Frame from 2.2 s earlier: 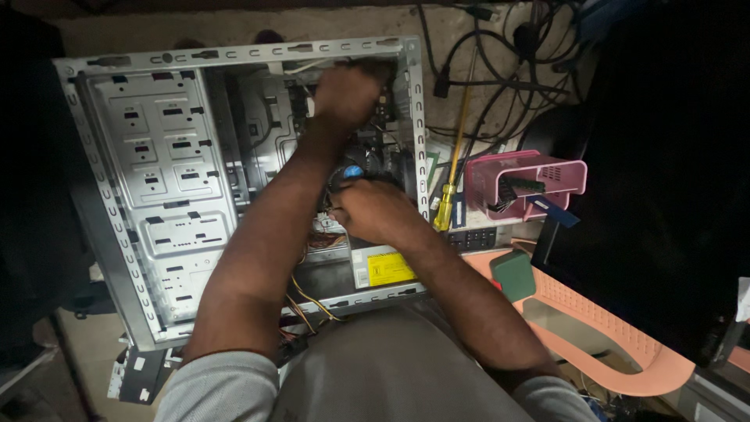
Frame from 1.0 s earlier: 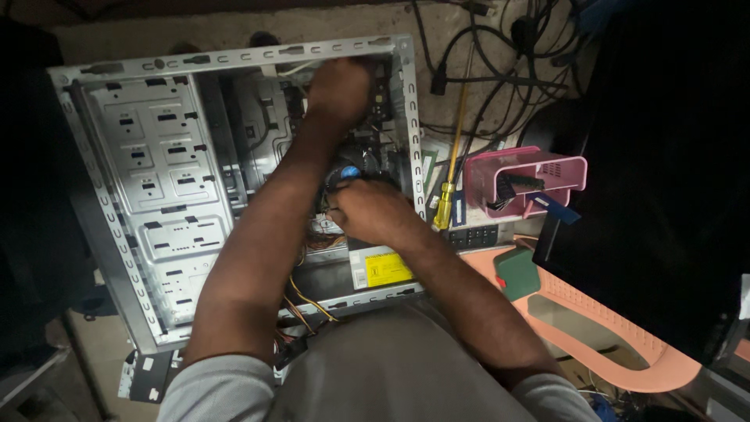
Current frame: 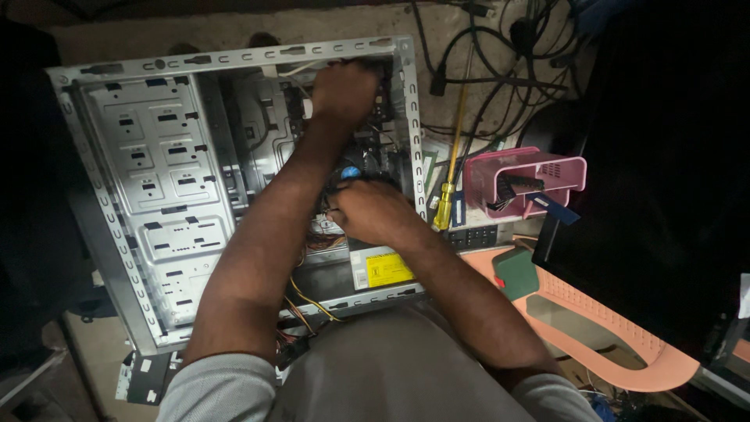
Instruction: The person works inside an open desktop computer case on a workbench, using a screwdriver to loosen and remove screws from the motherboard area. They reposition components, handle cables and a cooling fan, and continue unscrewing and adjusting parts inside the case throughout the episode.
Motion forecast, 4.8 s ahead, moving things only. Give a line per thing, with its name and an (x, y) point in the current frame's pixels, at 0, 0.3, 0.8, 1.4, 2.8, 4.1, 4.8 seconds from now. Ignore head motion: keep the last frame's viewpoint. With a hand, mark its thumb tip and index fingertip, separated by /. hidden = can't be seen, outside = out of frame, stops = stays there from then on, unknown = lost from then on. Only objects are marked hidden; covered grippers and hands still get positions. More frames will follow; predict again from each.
motherboard with cooling fan: (350, 152) (351, 153) (353, 152) (354, 152) (348, 152) (346, 157) (349, 170)
right hand: (330, 218)/(335, 212) (331, 218)/(336, 210) (332, 218)/(339, 211) (336, 217)/(344, 210) (332, 216)/(337, 211) (330, 225)/(333, 217) (332, 260)/(326, 247)

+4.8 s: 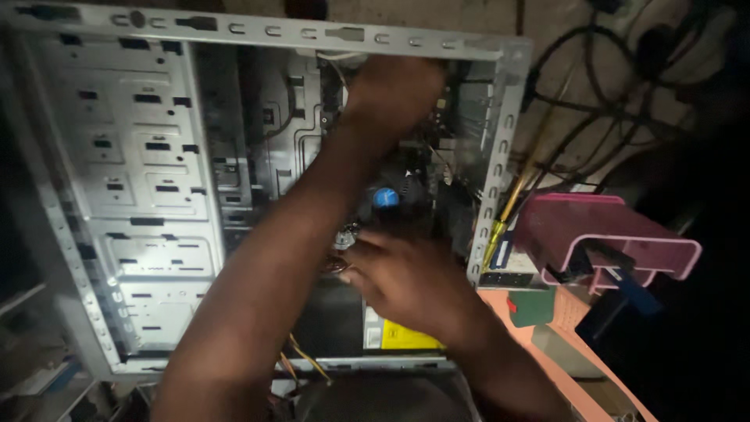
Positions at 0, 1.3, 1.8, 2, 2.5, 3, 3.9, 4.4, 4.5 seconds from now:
motherboard with cooling fan: (388, 168) (393, 179) (392, 156) (395, 150) (390, 128) (395, 132) stops
white internal case cable: (336, 68) (336, 68) (361, 49) (366, 34) outside outside (395, 11) stops
left hand: (424, 81)/(427, 69) (435, 106)/(436, 105) (431, 84)/(429, 79) (428, 82)/(429, 79) (361, 110)/(380, 84) (409, 43)/(409, 33) (407, 49)/(405, 35) (401, 51)/(400, 41) (402, 53)/(398, 44)
right hand: (348, 279)/(344, 259) (343, 293)/(338, 262) (352, 246)/(356, 238) (354, 225)/(345, 215) (362, 196)/(367, 192) (373, 192)/(376, 184) (361, 196)/(367, 193) stops

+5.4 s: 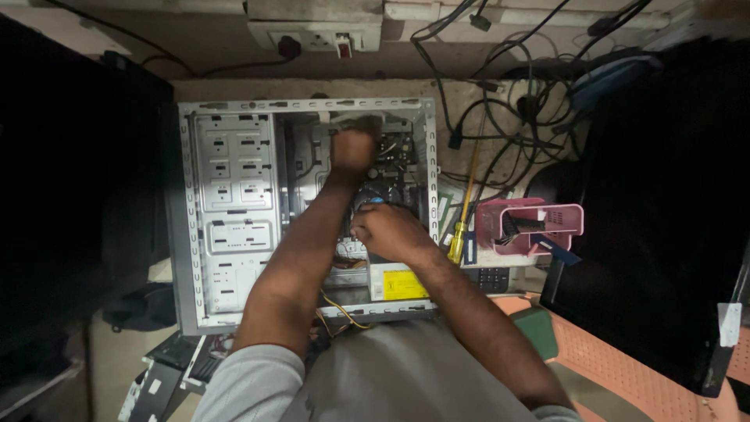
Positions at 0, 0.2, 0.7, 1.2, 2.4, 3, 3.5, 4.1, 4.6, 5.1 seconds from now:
white internal case cable: (366, 116) (365, 114) (365, 115) (365, 124) (383, 118) (383, 115) stops
left hand: (374, 135)/(373, 130) (373, 135)/(373, 124) (345, 140)/(348, 138) (344, 156)/(347, 150) (354, 164)/(355, 148) (365, 180)/(361, 172) (376, 177)/(372, 168) (381, 175)/(376, 167) stops
right hand: (356, 233)/(357, 232) (355, 234)/(357, 232) (355, 238)/(361, 236) (355, 238)/(358, 237) (394, 157)/(385, 159) (381, 144)/(365, 140) (361, 128)/(351, 121) (363, 129)/(357, 122) (361, 133)/(362, 131) (361, 124)/(358, 117)

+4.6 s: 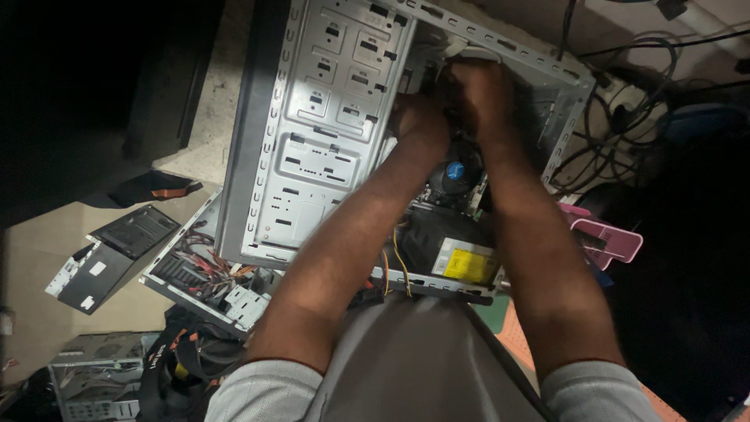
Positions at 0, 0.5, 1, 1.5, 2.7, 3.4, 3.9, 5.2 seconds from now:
right hand: (446, 70)/(446, 68) (449, 59)/(448, 49) (451, 58)/(448, 49) (451, 66)/(447, 57) (448, 81)/(449, 71) (448, 66)/(448, 64) (455, 76)/(452, 71) (446, 56)/(454, 53)

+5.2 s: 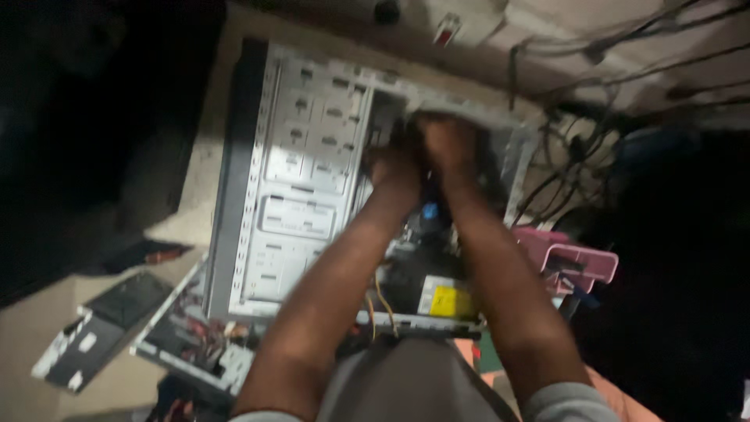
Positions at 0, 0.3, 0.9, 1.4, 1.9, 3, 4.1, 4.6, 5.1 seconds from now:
white internal case cable: (438, 110) (429, 105) (425, 97) stops
left hand: (409, 171)/(402, 156) (404, 164)/(396, 147) (389, 157)/(379, 151) (390, 152)/(398, 110) (397, 155)/(386, 146) (400, 147)/(392, 119) (398, 153)/(390, 139) (403, 155)/(391, 137) (403, 155)/(390, 126)
right hand: (411, 109)/(419, 106) (407, 101)/(416, 95) (405, 105)/(406, 98) (417, 106)/(414, 97) (409, 103)/(407, 91) (401, 111)/(399, 106) (411, 112)/(410, 108) (407, 118)/(404, 111) (409, 116)/(409, 114)

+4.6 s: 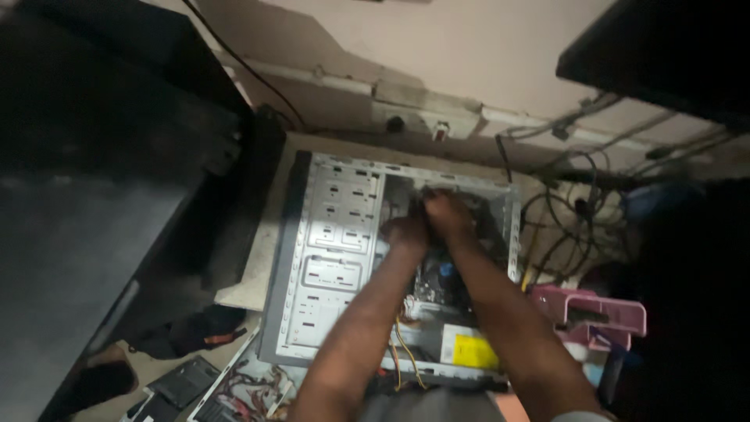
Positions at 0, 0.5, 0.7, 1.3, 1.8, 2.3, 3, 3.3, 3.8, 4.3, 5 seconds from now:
left hand: (426, 233)/(415, 220) (426, 233)/(413, 211) (425, 232)/(415, 215) (423, 237)/(415, 222) (419, 235)/(413, 226) (408, 232)/(417, 200) (406, 232)/(412, 204) (409, 235)/(414, 202) (416, 228)/(421, 200) (421, 233)/(418, 208) (420, 228)/(418, 208)

